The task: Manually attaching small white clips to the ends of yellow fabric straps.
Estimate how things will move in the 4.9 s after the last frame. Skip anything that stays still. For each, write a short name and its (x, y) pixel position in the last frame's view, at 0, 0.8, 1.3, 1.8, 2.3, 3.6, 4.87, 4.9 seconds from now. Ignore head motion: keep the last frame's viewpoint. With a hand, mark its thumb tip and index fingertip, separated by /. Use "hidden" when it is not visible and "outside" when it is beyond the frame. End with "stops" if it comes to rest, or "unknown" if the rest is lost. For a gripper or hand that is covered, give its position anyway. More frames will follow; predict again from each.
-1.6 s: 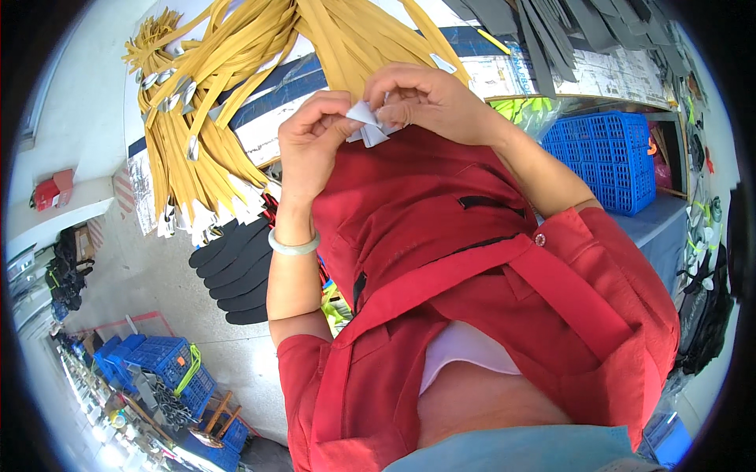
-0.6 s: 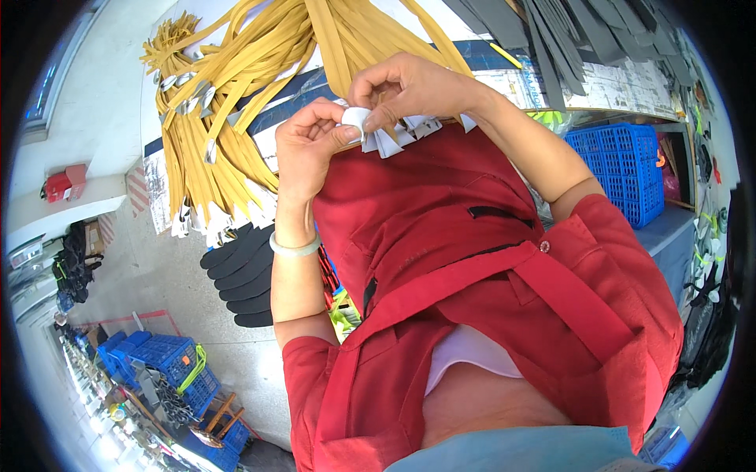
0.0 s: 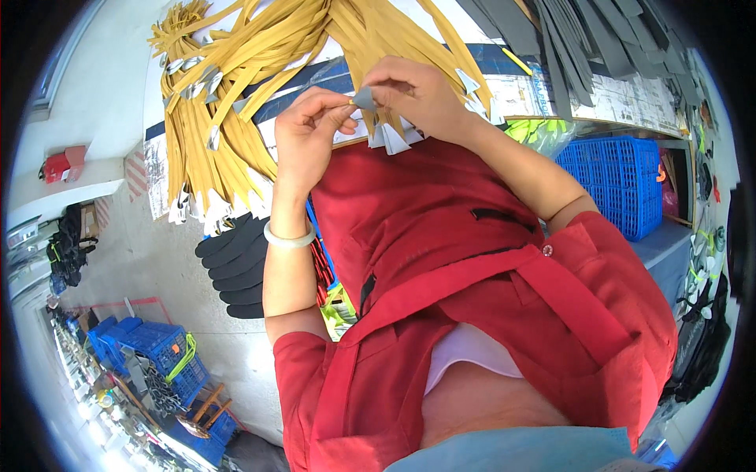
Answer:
yellow zipper strap with white-grey end tab: (351, 50) (336, 60) (243, 43) hidden hidden hidden hidden hidden
yellow zipper strap with white-grey end tab: hidden hidden hidden (391, 33) (362, 32) (352, 27) (264, 31) (264, 31)
left hand: (350, 111)/(352, 101) (335, 131)/(336, 130) (168, 181)/(155, 177) (407, 102)/(409, 88) (393, 85)/(389, 75) (367, 75)/(371, 74) (221, 103)/(222, 98) (225, 107)/(225, 101)
right hand: (372, 96)/(367, 90) (366, 110)/(374, 119) (473, 73)/(469, 68) (439, 87)/(433, 79) (396, 76)/(396, 75) (381, 75)/(387, 69) (470, 64)/(468, 69) (473, 71)/(471, 74)

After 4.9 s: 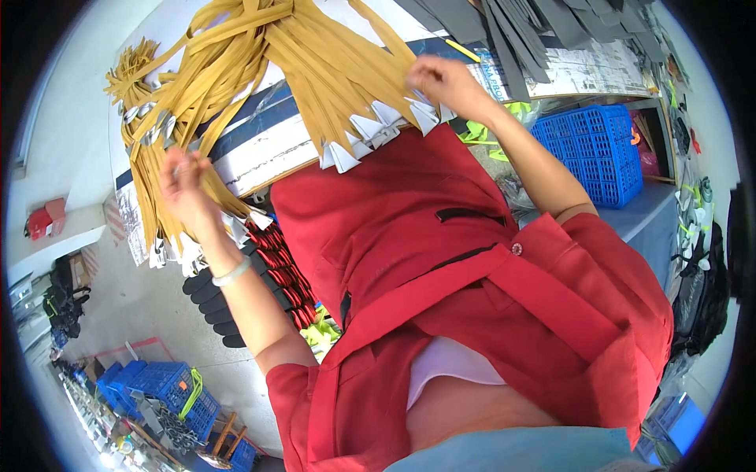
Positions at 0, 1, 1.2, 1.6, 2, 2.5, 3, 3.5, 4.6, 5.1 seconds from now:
yellow zipper strap with white-grey end tab: hidden (333, 72) (316, 72) (305, 72) (300, 73) (299, 71) (178, 98) hidden hidden hidden
yellow zipper strap with white-grey end tab: hidden hidden hidden hidden hidden hidden hidden (333, 77) (289, 70) (285, 73)
left hand: (177, 156)/(177, 150) (365, 145)/(359, 135) (342, 142)/(343, 134) (331, 144)/(328, 134) (333, 145)/(322, 135) (312, 137)/(314, 131) (136, 218)/(126, 213) (335, 143)/(336, 131) (298, 125)/(298, 121) (302, 131)/(302, 123)
right hand: (414, 71)/(413, 74) (376, 132)/(366, 123) (352, 129)/(343, 126) (340, 145)/(338, 138) (335, 138)/(335, 133) (330, 126)/(320, 118) (389, 96)/(393, 107) (372, 129)/(380, 124) (324, 123)/(310, 110) (318, 135)/(318, 124)

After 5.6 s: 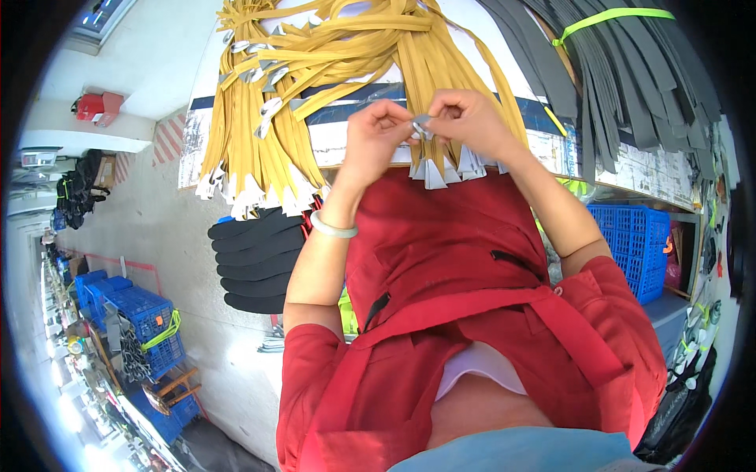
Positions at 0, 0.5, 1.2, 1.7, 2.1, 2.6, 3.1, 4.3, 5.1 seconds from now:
yellow zipper strap with white-grey end tab: (415, 71) (410, 70) (411, 79) (408, 94) (331, 55) hidden hidden hidden hidden
yellow zipper strap with white-grey end tab: hidden hidden hidden hidden hidden (426, 94) (421, 83) (408, 87) (311, 59)
left hand: (420, 133)/(416, 125) (399, 125)/(401, 116) (413, 146)/(426, 131) (406, 147)/(406, 147) (364, 145)/(364, 135) (445, 172)/(442, 168) (431, 139)/(428, 136) (397, 145)/(400, 144) (230, 128)/(216, 122)
right hand: (424, 131)/(428, 127) (429, 114)/(421, 113) (426, 120)/(417, 113) (431, 139)/(433, 157) (474, 161)/(472, 164) (453, 153)/(450, 151) (438, 140)/(434, 138) (416, 123)/(418, 138) (467, 122)/(466, 134)

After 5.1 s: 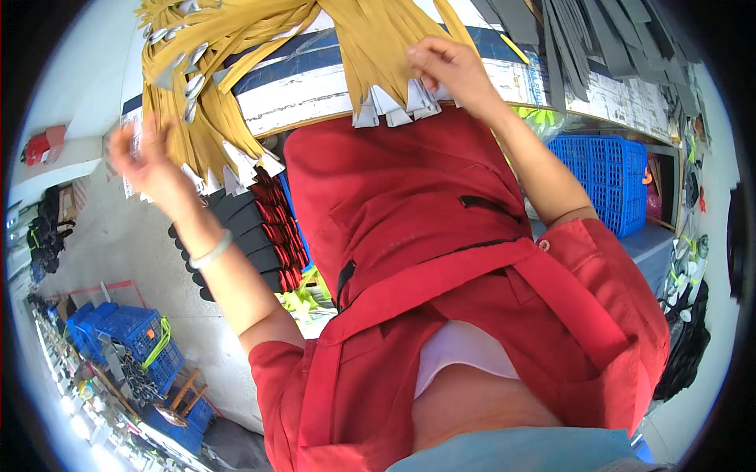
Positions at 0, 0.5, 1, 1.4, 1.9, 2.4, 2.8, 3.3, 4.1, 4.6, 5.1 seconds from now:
yellow zipper strap with white-grey end tab: hidden (387, 43) (378, 32) (371, 18) (355, 10) (354, 15) (333, 24) hidden hidden hidden hidden
left hand: (150, 123)/(138, 122) (396, 101)/(399, 95) (396, 98)/(400, 87) (382, 83)/(382, 76) (365, 75)/(357, 60) (351, 76)/(352, 69) (293, 69)/(298, 74) (373, 113)/(380, 103) (386, 65)/(381, 54) (371, 58)/(366, 51) (371, 77)/(363, 72)
right hand: (410, 57)/(411, 71) (423, 101)/(417, 88) (421, 101)/(414, 90) (396, 81)/(394, 72) (369, 67)/(373, 65) (367, 60)/(361, 57) (382, 60)/(381, 72) (425, 110)/(419, 101) (395, 64)/(397, 55) (391, 48)/(392, 44) (392, 48)/(391, 51)

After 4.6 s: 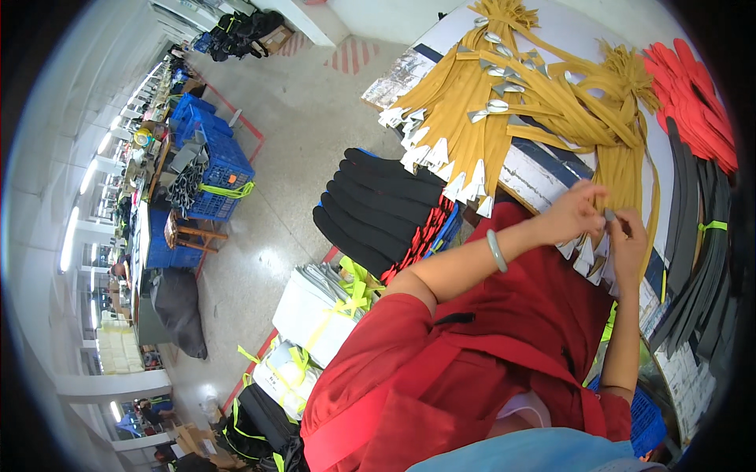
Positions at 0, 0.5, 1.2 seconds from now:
yellow zipper strap with white-grey end tab: (619, 168) (613, 171) (564, 90)
left hand: (600, 216)/(601, 209) (591, 226)/(589, 219) (465, 56)/(467, 50)
right hand: (610, 218)/(612, 218) (611, 221)/(609, 221) (620, 249)/(616, 260)

